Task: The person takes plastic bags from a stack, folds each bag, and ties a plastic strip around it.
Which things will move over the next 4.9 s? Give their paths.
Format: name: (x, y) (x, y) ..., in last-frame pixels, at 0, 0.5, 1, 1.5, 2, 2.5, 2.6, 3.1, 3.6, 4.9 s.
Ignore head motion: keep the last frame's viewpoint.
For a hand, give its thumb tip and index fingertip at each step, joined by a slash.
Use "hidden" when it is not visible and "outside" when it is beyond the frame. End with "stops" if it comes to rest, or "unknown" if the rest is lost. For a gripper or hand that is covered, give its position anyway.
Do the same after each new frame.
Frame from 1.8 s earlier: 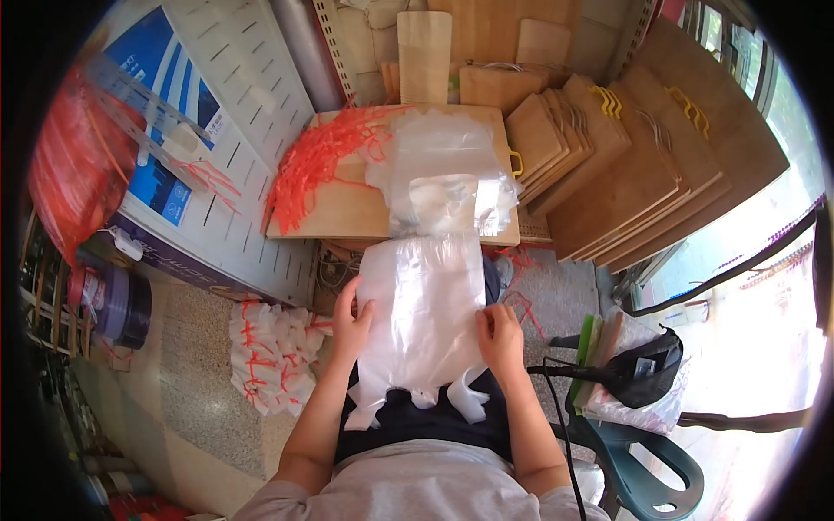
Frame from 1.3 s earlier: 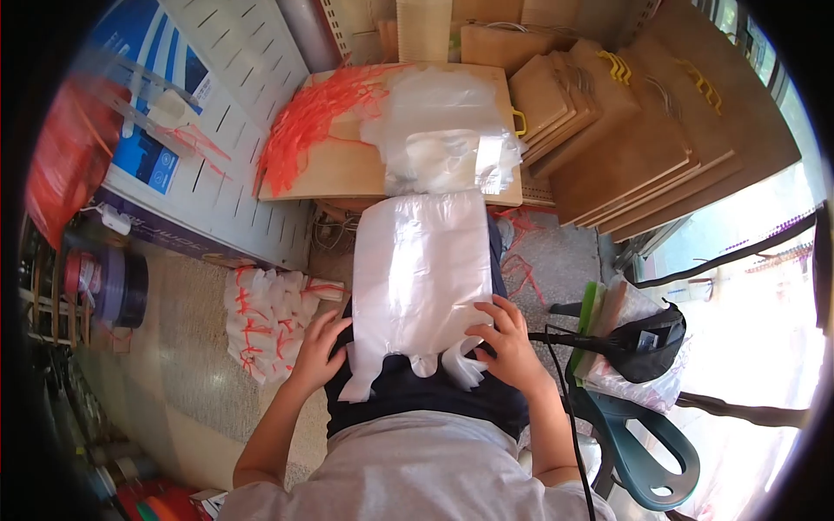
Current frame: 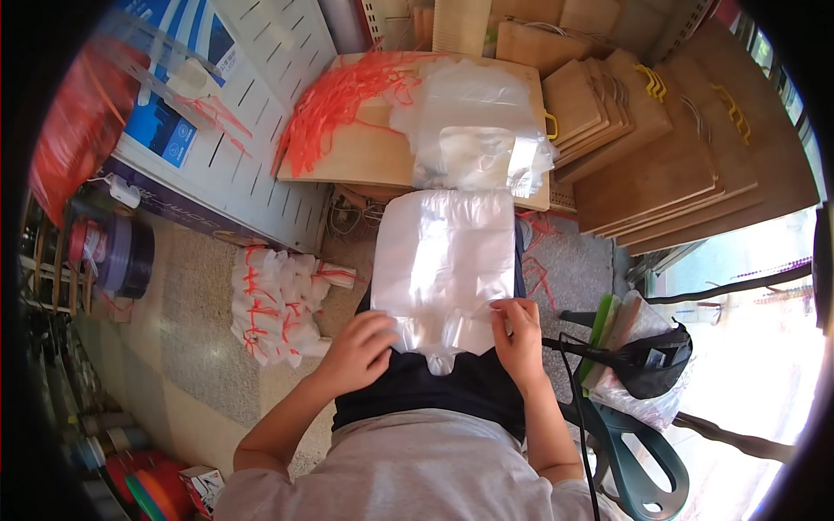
left hand: (385, 349)/(394, 333) (398, 353)/(410, 332) (400, 352)/(419, 328) (396, 345)/(410, 328) (391, 343)/(401, 332) (405, 307)/(401, 289) (406, 314)/(408, 285) (411, 339)/(435, 321) (401, 299)/(393, 279) (397, 233)/(400, 223)
right hand: (492, 323)/(493, 312) (468, 343)/(474, 311) (490, 335)/(491, 324) (500, 351)/(485, 331) (495, 343)/(487, 332) (494, 318)/(496, 305) (494, 322)/(495, 310) (493, 337)/(492, 325) (491, 311)/(502, 300) (502, 250)/(500, 241)

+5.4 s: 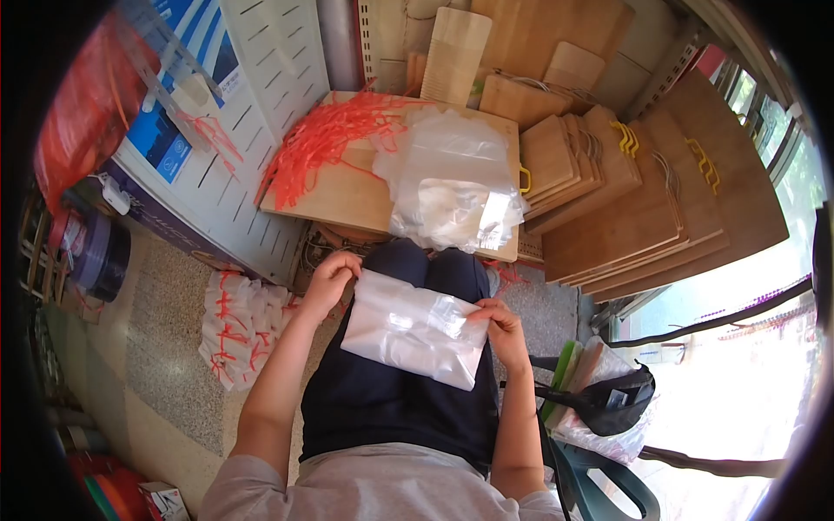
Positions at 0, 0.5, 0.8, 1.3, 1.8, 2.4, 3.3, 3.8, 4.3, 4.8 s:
white plastic bag: (416, 328) (427, 334) (424, 335) (419, 329) (415, 343) (417, 353) (414, 350) (377, 334) (404, 290) (465, 263)
red plastic strip: hidden hidden hidden hidden hidden hidden hidden hidden (388, 138) (342, 104)
left hand: (353, 273)/(357, 273) (397, 330)/(405, 312) (400, 319)/(401, 310) (410, 355)/(418, 344) (395, 313)/(397, 296) (376, 345)/(403, 327) (380, 345)/(387, 336) (349, 275)/(357, 277) (381, 146)/(376, 148) (339, 88)/(337, 92)
right hand: (484, 321)/(472, 320) (495, 314)/(484, 311) (468, 317)/(474, 306) (462, 329)/(466, 322) (466, 341)/(469, 335) (454, 381)/(455, 370) (440, 365)/(442, 342) (402, 342)/(397, 336) (422, 307)/(407, 304) (469, 282)/(449, 269)

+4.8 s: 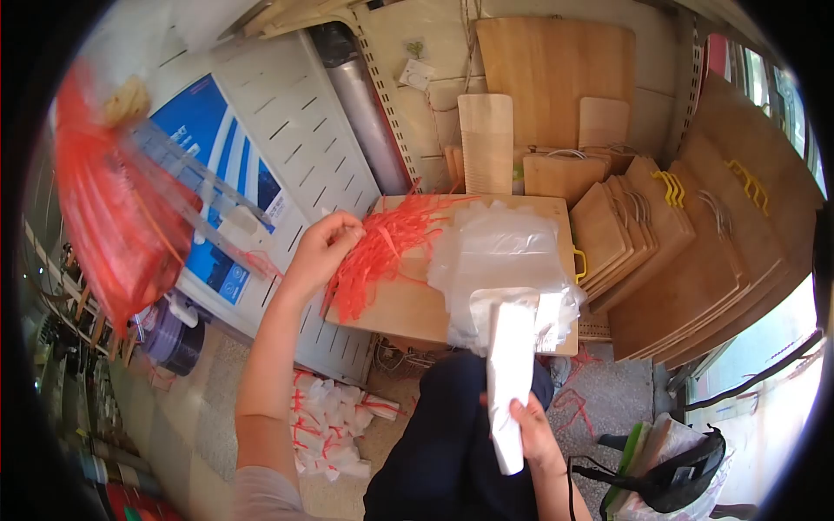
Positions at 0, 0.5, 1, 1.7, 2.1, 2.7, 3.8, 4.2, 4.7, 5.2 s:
white plastic bag: (509, 382) (426, 431) (393, 501) (428, 437) (428, 441) (422, 441) (446, 433) (436, 441) (420, 462) (418, 461)
red plastic strip: (369, 247) (375, 397) (389, 482) (427, 433) (425, 430) (432, 436) (433, 436) (429, 436) (428, 454) (414, 460)
left hand: (362, 233)/(362, 236) (351, 349)/(349, 346) (407, 436)/(409, 432) (409, 447)/(413, 446) (408, 442)/(408, 446) (428, 452)/(420, 433) (427, 428)/(430, 430) (417, 456)/(415, 446) (402, 450)/(414, 434) (411, 458)/(419, 454)
right hand: (512, 401)/(495, 388) (442, 445)/(418, 437) (423, 505)/(410, 491) (434, 447)/(443, 444) (457, 440)/(456, 434) (453, 440)/(452, 430) (442, 442)/(438, 430) (440, 434)/(433, 432) (430, 453)/(428, 463) (420, 468)/(415, 460)

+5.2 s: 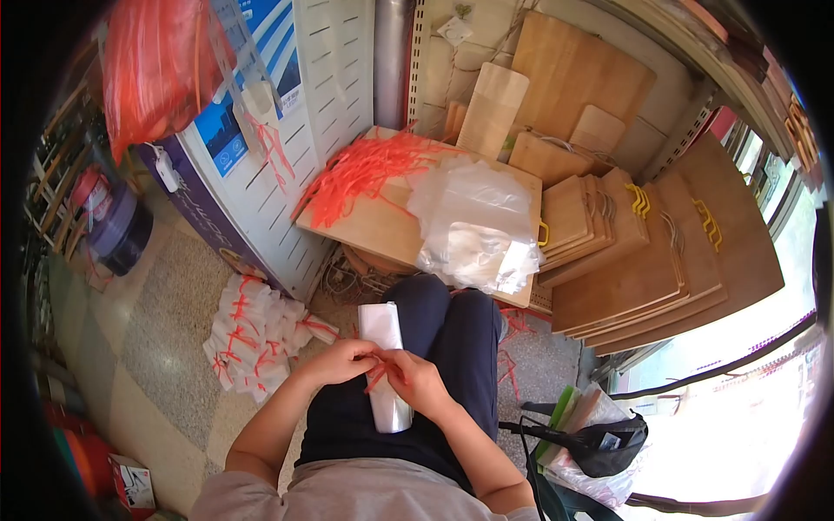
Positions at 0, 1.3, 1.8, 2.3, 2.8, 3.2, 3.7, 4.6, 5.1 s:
white plastic bag: (384, 366) (376, 371) (381, 370) (383, 368) (382, 368) (365, 371) (287, 376) hidden hidden
red plastic strip: (380, 365) (390, 364) (387, 373) (383, 377) (386, 367) (366, 365) (286, 365) hidden hidden
left hand: (376, 363)/(384, 361) (386, 372)/(386, 365) (378, 381)/(380, 373) (387, 377)/(387, 371) (372, 366)/(373, 365) (338, 354)/(337, 344) (277, 366)/(275, 351) (375, 259)/(375, 249) (434, 216)/(435, 220)
right hand: (387, 372)/(383, 363) (385, 383)/(380, 374) (395, 378)/(390, 376) (395, 367)/(398, 359) (405, 378)/(408, 376) (376, 396)/(377, 384) (337, 394)/(338, 376) (523, 242)/(520, 238) (523, 240)/(519, 245)

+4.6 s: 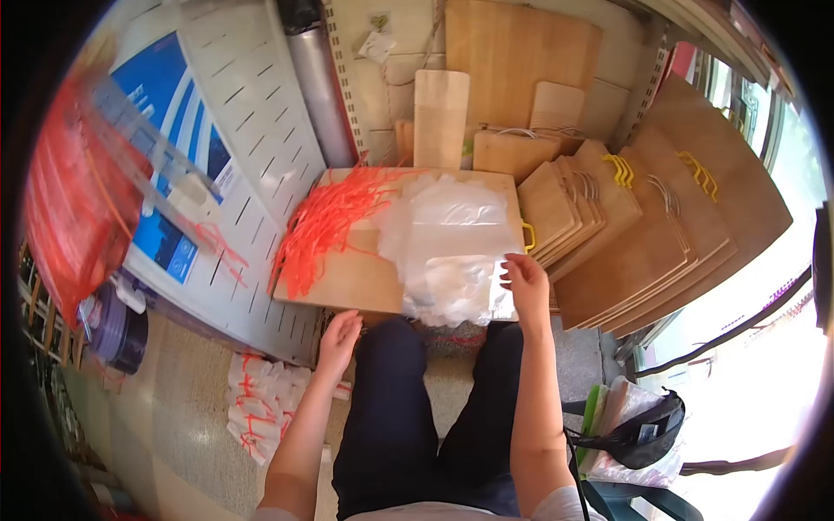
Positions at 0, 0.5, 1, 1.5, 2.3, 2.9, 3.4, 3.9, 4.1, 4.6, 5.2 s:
white plastic bag: (455, 241) (455, 240) (460, 243) (463, 234) (459, 226) (459, 221) (461, 218) (461, 221) (458, 231) (458, 230) (455, 382)
left hand: (356, 324)/(354, 312) (405, 259)/(408, 261) (406, 258)/(414, 264) (425, 267)/(435, 252) (422, 263)/(428, 251) (422, 248)/(420, 244) (420, 244)/(422, 242) (423, 259)/(422, 255) (422, 269)/(425, 259) (422, 269)/(434, 254) (405, 439)/(421, 427)
right hand: (506, 266)/(501, 261) (506, 257)/(504, 262) (514, 271)/(515, 260) (516, 258)/(514, 248) (506, 260)/(500, 245) (508, 244)/(506, 232) (511, 247)/(517, 236) (524, 240)/(519, 223) (515, 247)/(513, 224) (494, 259)/(489, 246) (497, 434)/(490, 424)

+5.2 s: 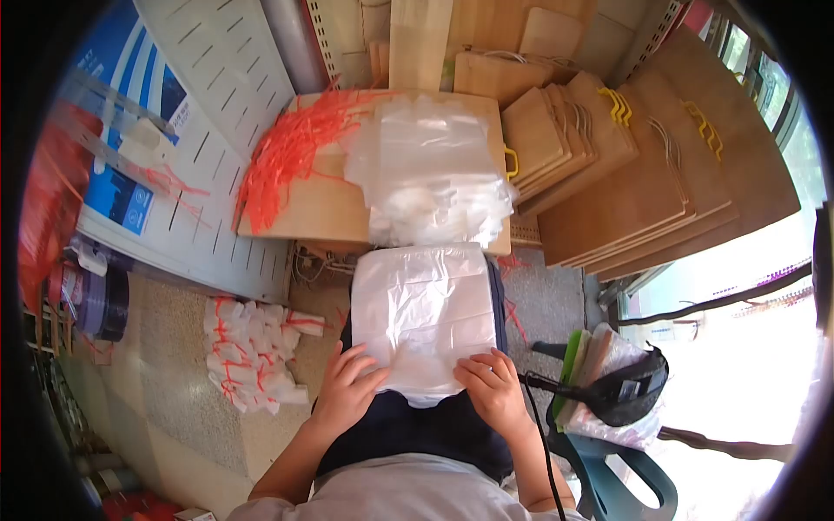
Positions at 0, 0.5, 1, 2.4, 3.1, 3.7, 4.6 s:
white plastic bag: (424, 319) (410, 336) (405, 348) (402, 335) (403, 335) (407, 335) (411, 350)
left hand: (369, 384)/(386, 371) (380, 379)/(378, 366) (384, 419)/(395, 399) (391, 387)/(389, 362) (389, 388)/(390, 361) (355, 308)/(357, 296) (384, 367)/(388, 351)
right hand: (468, 382)/(460, 370) (449, 381)/(452, 365) (445, 415)/(431, 396) (441, 372)/(447, 357) (454, 313)/(457, 306) (463, 317)/(461, 304) (474, 331)/(467, 329)

